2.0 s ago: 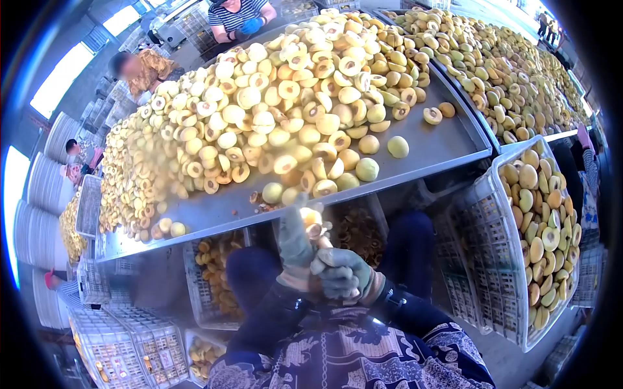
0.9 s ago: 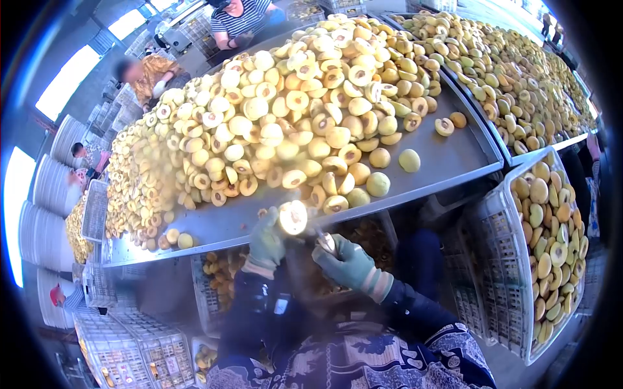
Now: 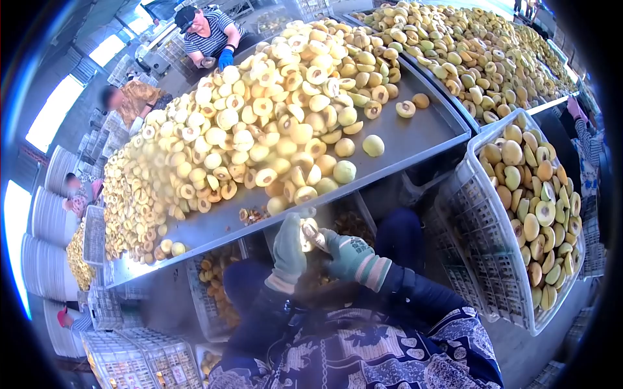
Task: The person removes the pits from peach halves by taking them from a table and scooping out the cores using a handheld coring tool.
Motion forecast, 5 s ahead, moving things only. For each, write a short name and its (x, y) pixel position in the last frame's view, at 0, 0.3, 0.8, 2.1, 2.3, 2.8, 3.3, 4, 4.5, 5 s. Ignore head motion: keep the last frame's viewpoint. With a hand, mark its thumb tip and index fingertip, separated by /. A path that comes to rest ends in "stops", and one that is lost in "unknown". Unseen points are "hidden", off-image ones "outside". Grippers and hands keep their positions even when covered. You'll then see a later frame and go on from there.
metal coring tool: (318, 240) (318, 243) (322, 244) (317, 250) (305, 249) (313, 225) (313, 230) (312, 237) (311, 248) (311, 254)
yellow peach half: (308, 233) (308, 236) (313, 236) (312, 237) (303, 234) (177, 242) hidden hidden hidden hidden
yellow peach half: (276, 205) (276, 205) (276, 205) (276, 205) (276, 205) (276, 205) (274, 198) (296, 227) (300, 239) (300, 240)
left hand: (293, 220)/(308, 213) (293, 223)/(310, 218) (299, 222)/(309, 218) (305, 226)/(314, 213) (293, 229)/(297, 216) (200, 240)/(188, 234) (280, 197)/(273, 194) (277, 216)/(295, 201) (281, 223)/(301, 214) (282, 222)/(305, 217)
right hand: (317, 260)/(320, 236) (318, 259)/(319, 238) (323, 259)/(323, 242) (317, 260)/(312, 277) (309, 260)/(300, 276) (305, 233)/(303, 243) (304, 240)/(304, 246) (308, 248)/(312, 239) (309, 262)/(308, 249) (305, 272)/(302, 273)

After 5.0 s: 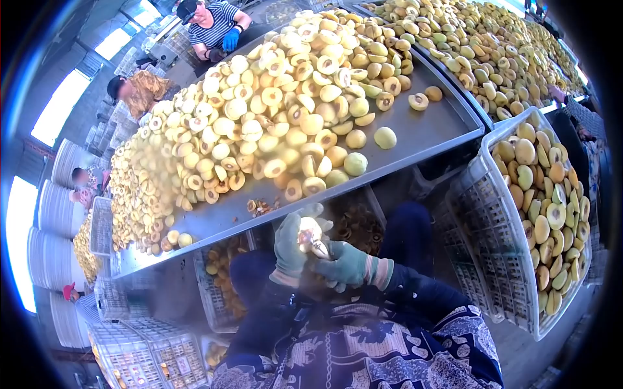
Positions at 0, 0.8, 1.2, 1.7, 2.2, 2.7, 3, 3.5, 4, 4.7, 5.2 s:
metal coring tool: (319, 249) (312, 242) (325, 216) (327, 211) (321, 221) (317, 236) (315, 246) (311, 246) (334, 226) (345, 207) (330, 223)
yellow peach half: (309, 233) (270, 227) hidden hidden hidden hidden hidden hidden hidden hidden hidden
yellow peach half: (294, 190) (294, 190) (294, 190) (297, 177) (298, 204) (296, 232) (296, 237) (297, 229) hidden hidden hidden
yellow peach half: (313, 186) (313, 186) (313, 186) (313, 186) (313, 186) (313, 186) (313, 186) (313, 186) (313, 186) (313, 173) (317, 208)
left hand: (291, 215)/(314, 211) (248, 218)/(264, 207) (225, 229)/(216, 223) (300, 184)/(294, 180) (288, 193)/(299, 183) (283, 208)/(302, 198) (284, 211)/(301, 204) (290, 208)/(303, 197) (222, 226)/(223, 221) (310, 167)/(313, 169) (301, 196)/(315, 183)
right hand: (313, 267)/(310, 267) (315, 258)/(307, 270) (314, 230)/(316, 232) (315, 221)/(317, 224) (312, 232)/(320, 224) (307, 250)/(316, 238) (307, 257)/(308, 242) (308, 262)/(304, 275) (326, 238)/(322, 249) (335, 217)/(338, 224) (322, 234)/(326, 223)

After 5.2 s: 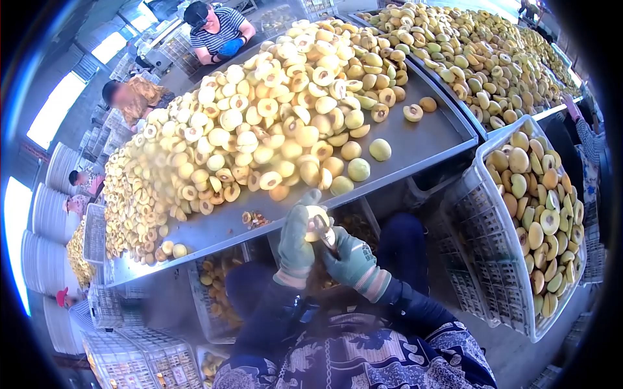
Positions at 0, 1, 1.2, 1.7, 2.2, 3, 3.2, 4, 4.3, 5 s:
metal coring tool: (327, 236) (318, 250) (319, 250) (324, 250) (330, 249) (325, 254) (324, 259) (314, 266) (305, 268) (314, 248)
yellow peach half: (314, 223) (305, 240) (305, 242) (311, 238) (313, 242) (314, 245) (313, 249) (305, 253) (302, 251) hidden
left hand: (299, 210)/(312, 197) (288, 225)/(306, 213) (284, 223)/(305, 213) (295, 220)/(308, 208) (304, 216)/(327, 226) (302, 234)/(310, 224) (299, 233)/(313, 226) (291, 236)/(306, 231) (288, 238)/(304, 228) (206, 245)/(196, 243)
right hand: (319, 247)/(323, 236) (315, 266)/(317, 246) (322, 269)/(327, 255) (326, 267)/(330, 256) (333, 265)/(334, 250) (319, 270)/(317, 262) (325, 271)/(325, 261) (309, 279)/(310, 280) (305, 282)/(305, 294) (308, 260)/(306, 268)

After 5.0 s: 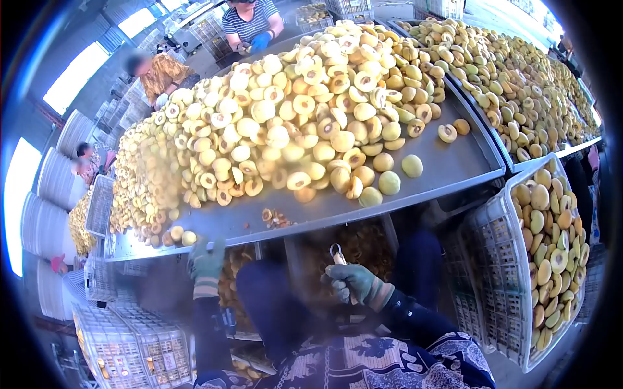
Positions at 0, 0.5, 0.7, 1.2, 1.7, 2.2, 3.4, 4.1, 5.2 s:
metal coring tool: (339, 259) (349, 249) (335, 241) (341, 258) (337, 270) (348, 263) (341, 282) (340, 287) (347, 255)
yellow peach half: (298, 181) (298, 185) (302, 202) (329, 250) (331, 265) (331, 252) (338, 259) (337, 267) hidden
left hand: (223, 239)/(211, 236) (300, 181)/(296, 176) (300, 200)/(306, 191) (311, 239)/(324, 220) (307, 247)/(325, 233) (313, 249)/(328, 228) (318, 241)/(334, 228) (321, 243)/(338, 240) (322, 197)/(306, 183)
right hand: (331, 269)/(327, 278) (339, 261)/(338, 269) (325, 253)/(326, 252) (330, 271)/(336, 258) (331, 286)/(331, 267) (343, 276)/(346, 264) (341, 300)/(337, 312) (337, 304)/(333, 312) (341, 266)/(336, 277)

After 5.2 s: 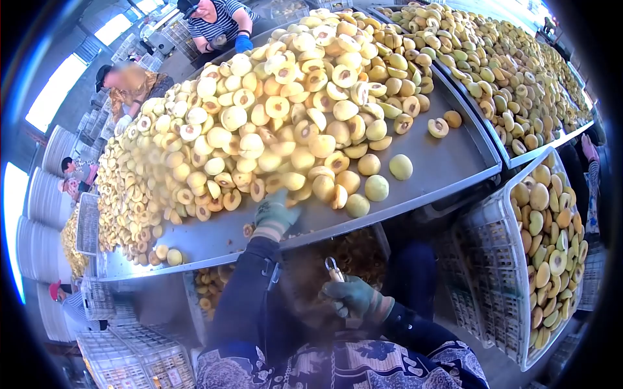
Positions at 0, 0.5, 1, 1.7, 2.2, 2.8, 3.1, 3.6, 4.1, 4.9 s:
metal coring tool: (335, 273) (325, 265) (332, 286) (332, 285) (338, 298) (331, 292) (322, 283) (334, 239) (342, 273) (335, 297)
orange-yellow peach half: (290, 200) (302, 248) (316, 267) (323, 272) (331, 273) hidden hidden hidden hidden hidden
yellow peach half: hidden hidden (282, 214) (282, 214) (282, 214) (282, 214) (282, 214) (302, 233) (315, 272) (328, 292)
left hand: (304, 209)/(286, 194) (286, 237)/(309, 230) (300, 260)/(320, 247) (312, 280)/(319, 253) (312, 269)/(333, 254) (218, 271)/(217, 259) (249, 234)/(239, 221) (305, 245)/(304, 208) (289, 256)/(313, 241) (307, 271)/(329, 266)
right hand: (329, 286)/(324, 296) (318, 280)/(321, 266) (328, 303)/(329, 276) (325, 300)/(328, 282) (330, 322)/(326, 321) (325, 308)/(325, 314) (318, 299)/(317, 304) (318, 248)/(317, 252) (326, 284)/(329, 276) (332, 313)/(338, 298)

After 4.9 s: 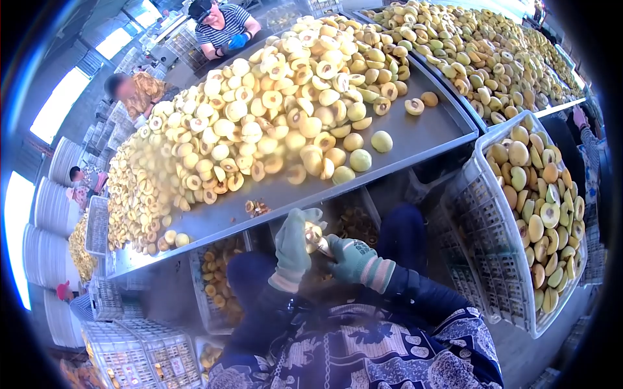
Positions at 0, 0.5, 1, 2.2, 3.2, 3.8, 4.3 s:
metal coring tool: (322, 246) (323, 251) (312, 254) (316, 220) (327, 221) (323, 237) (320, 245)
yellow peach half: (296, 174) (296, 174) (296, 174) (296, 174) (313, 210) (317, 224) (315, 227)
left hand: (293, 212)/(314, 213) (301, 213)/(318, 221) (287, 215)/(309, 220) (274, 185)/(266, 180) (291, 194)/(315, 188) (297, 207)/(315, 200) (294, 211)/(309, 202)
right hand: (320, 261)/(326, 249) (320, 264)/(322, 259) (309, 271)/(308, 275) (307, 232)/(311, 231) (321, 233)/(324, 219) (317, 248)/(326, 242) (312, 261)/(313, 267)

